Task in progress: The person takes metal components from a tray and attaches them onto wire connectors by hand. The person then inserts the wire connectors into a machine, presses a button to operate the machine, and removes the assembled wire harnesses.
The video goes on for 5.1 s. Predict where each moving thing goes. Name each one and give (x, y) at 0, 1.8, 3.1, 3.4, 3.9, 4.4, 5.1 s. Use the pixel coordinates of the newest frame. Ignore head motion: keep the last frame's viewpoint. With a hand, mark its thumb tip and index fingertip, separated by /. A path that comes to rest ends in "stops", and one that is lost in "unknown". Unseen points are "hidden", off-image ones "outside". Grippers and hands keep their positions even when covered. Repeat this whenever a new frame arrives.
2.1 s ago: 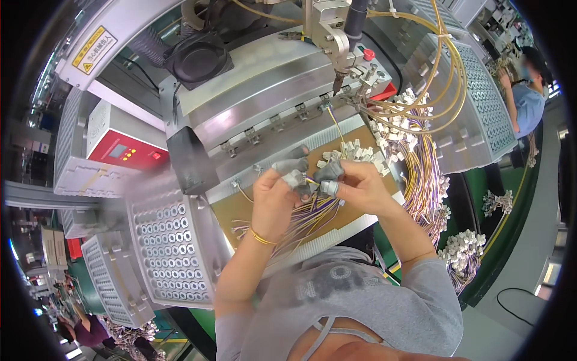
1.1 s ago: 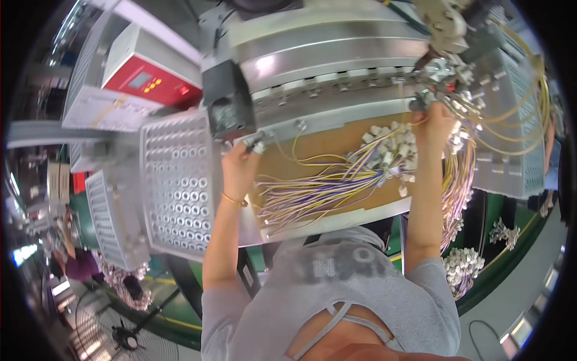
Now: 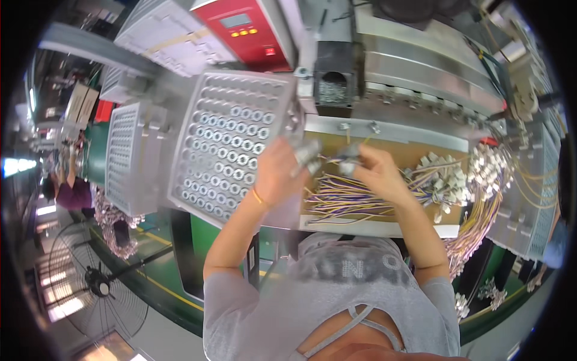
small metal motor component: (312, 159) (350, 180) (384, 97) stops
yellow and purple wire harness: (370, 171) (377, 187) (388, 142) stops
small metal motor component: hidden hidden hidden hidden (275, 127) (338, 161) (351, 167)
yellow and purple wire harness: hidden hidden hidden (368, 168) (372, 166) (376, 175) (378, 180)
left hand: (301, 157)/(302, 144) (345, 188)/(347, 164) (316, 146)/(320, 141) (272, 118)/(267, 109) (271, 129)/(274, 117) (335, 171)/(336, 149) (343, 173)/(346, 151)
right hand: (345, 167)/(339, 158) (362, 184)/(366, 181) (387, 124)/(390, 125) (352, 161)/(348, 154) (351, 160)/(345, 146) (357, 167)/(358, 167) (359, 175)/(366, 174)

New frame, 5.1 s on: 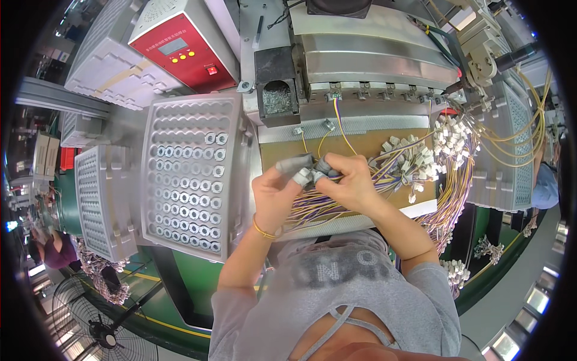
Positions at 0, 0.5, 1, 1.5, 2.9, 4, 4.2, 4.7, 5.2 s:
small metal motor component: (312, 173) (317, 171) (371, 108) (363, 97) stops
yellow and purple wire harness: (343, 180) (344, 177) (365, 155) (353, 145) (360, 135) stops
small metal motor component: hidden hidden hidden hidden (314, 173) (392, 109) (392, 109) (393, 93) (389, 95)
yellow and purple wire harness: hidden hidden hidden hidden (352, 178) (380, 153) (379, 151) (385, 142) (387, 136)
left hand: (307, 179)/(305, 157) (310, 173)/(310, 155) (287, 156)/(284, 137) (272, 165)/(277, 158) (311, 182)/(309, 155) (340, 185)/(341, 178) (346, 185)/(349, 180) (334, 180)/(342, 176) (297, 172)/(303, 163)
right hand: (323, 178)/(330, 175) (325, 173)/(329, 173) (374, 117)/(367, 117) (374, 106)/(366, 106) (329, 173)/(333, 173) (397, 114)/(392, 112) (397, 115)/(391, 113) (395, 100)/(389, 105) (454, 104)/(459, 99)

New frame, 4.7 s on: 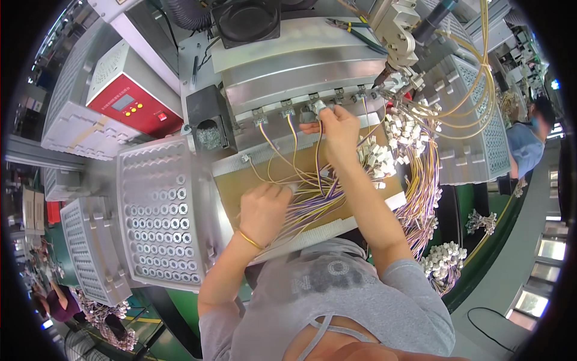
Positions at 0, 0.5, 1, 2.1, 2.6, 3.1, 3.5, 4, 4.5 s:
small metal motor component: hidden (247, 194) (233, 202) (254, 191) hidden hidden hidden (304, 189) (305, 190)
yellow and purple wire harness: hidden hidden (332, 184) (321, 176) (317, 185) (322, 190) (311, 194) (325, 195) (326, 199)
left hand: (282, 200)/(289, 194) (247, 199)/(252, 190) (236, 202)/(236, 190) (259, 194)/(260, 181) (306, 198)/(306, 196) (303, 206)/(300, 207) (306, 203)/(302, 190) (302, 198)/(299, 191) (304, 195)/(300, 188)
right hand: (325, 109)/(320, 115) (399, 93)/(404, 86) (339, 174)/(338, 160) (328, 160)/(323, 155) (314, 181)/(310, 176) (313, 193)/(309, 189) (307, 195)/(309, 190) (322, 178)/(317, 172) (322, 182)/(317, 177)

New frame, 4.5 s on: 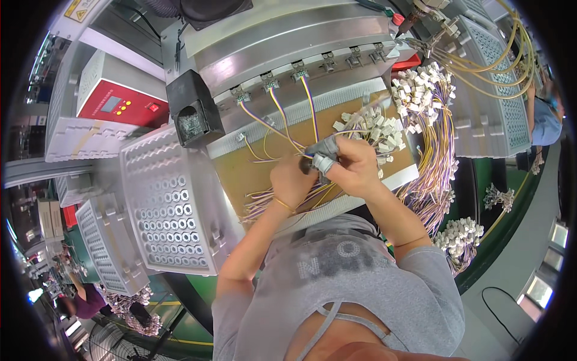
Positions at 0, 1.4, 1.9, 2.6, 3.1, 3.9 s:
small metal motor component: (307, 165) (271, 184) (280, 174) (340, 70) (336, 67) (331, 63)
yellow and purple wire harness: (325, 176) (312, 182) (320, 176) (351, 122) hidden hidden
left hand: (307, 169)/(304, 162) (278, 193)/(269, 166) (276, 170)/(280, 153) (231, 166)/(226, 152) (239, 197)/(235, 187) (206, 183)/(201, 168)
right hand: (319, 158)/(313, 152) (292, 181)/(298, 176) (293, 170)/(287, 156) (357, 71)/(352, 80) (275, 176)/(268, 163) (267, 178)/(268, 176)

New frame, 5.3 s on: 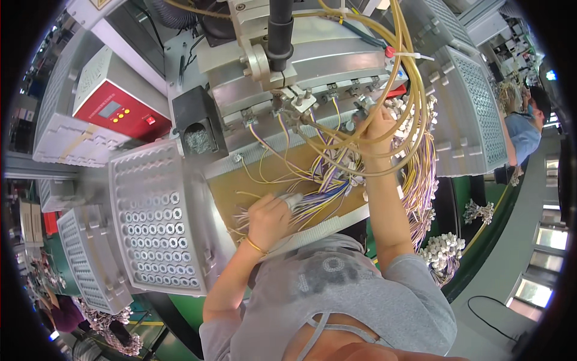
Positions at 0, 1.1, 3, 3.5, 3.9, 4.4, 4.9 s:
small metal motor component: hidden (142, 195) (271, 189) (381, 100) (387, 101) (382, 101) hidden
yellow and purple wire harness: hidden (279, 205) (305, 196) (355, 146) (362, 145) (357, 145) hidden
left hand: (289, 208)/(298, 199) (151, 202)/(140, 199) (266, 193)/(269, 172) (221, 196)/(223, 184) (216, 199)/(215, 186) (231, 204)/(231, 197) (236, 207)/(233, 193)
right hand: (372, 105)/(369, 110) (266, 206)/(261, 201) (285, 191)/(277, 189) (385, 101)/(384, 112) (391, 100)/(389, 106) (388, 102)/(380, 104) (387, 107)/(385, 107)

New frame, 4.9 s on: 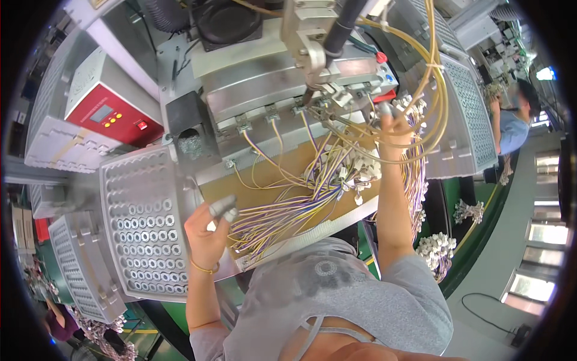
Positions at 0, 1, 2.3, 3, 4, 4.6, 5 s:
small metal motor component: hidden (185, 205) (243, 206) (257, 133) (245, 127) stops
yellow and purple wire harness: hidden (274, 191) (281, 205) (283, 172) (273, 161) stops
small metal motor component: hidden hidden hidden hidden hidden (229, 201) (243, 205)
yellow and purple wire harness: hidden hidden hidden hidden (268, 199) (276, 199) (280, 202)
left hand: (233, 212)/(230, 197) (194, 206)/(186, 187) (243, 204)/(248, 185) (267, 213)/(268, 201) (142, 200)/(132, 195) (230, 211)/(224, 190) (247, 218)/(237, 191)
right hand: (383, 113)/(380, 113) (250, 192)/(257, 192) (256, 195)/(252, 194) (274, 136)/(271, 137) (248, 204)/(249, 197) (253, 196)/(254, 196) (259, 202)/(262, 200)

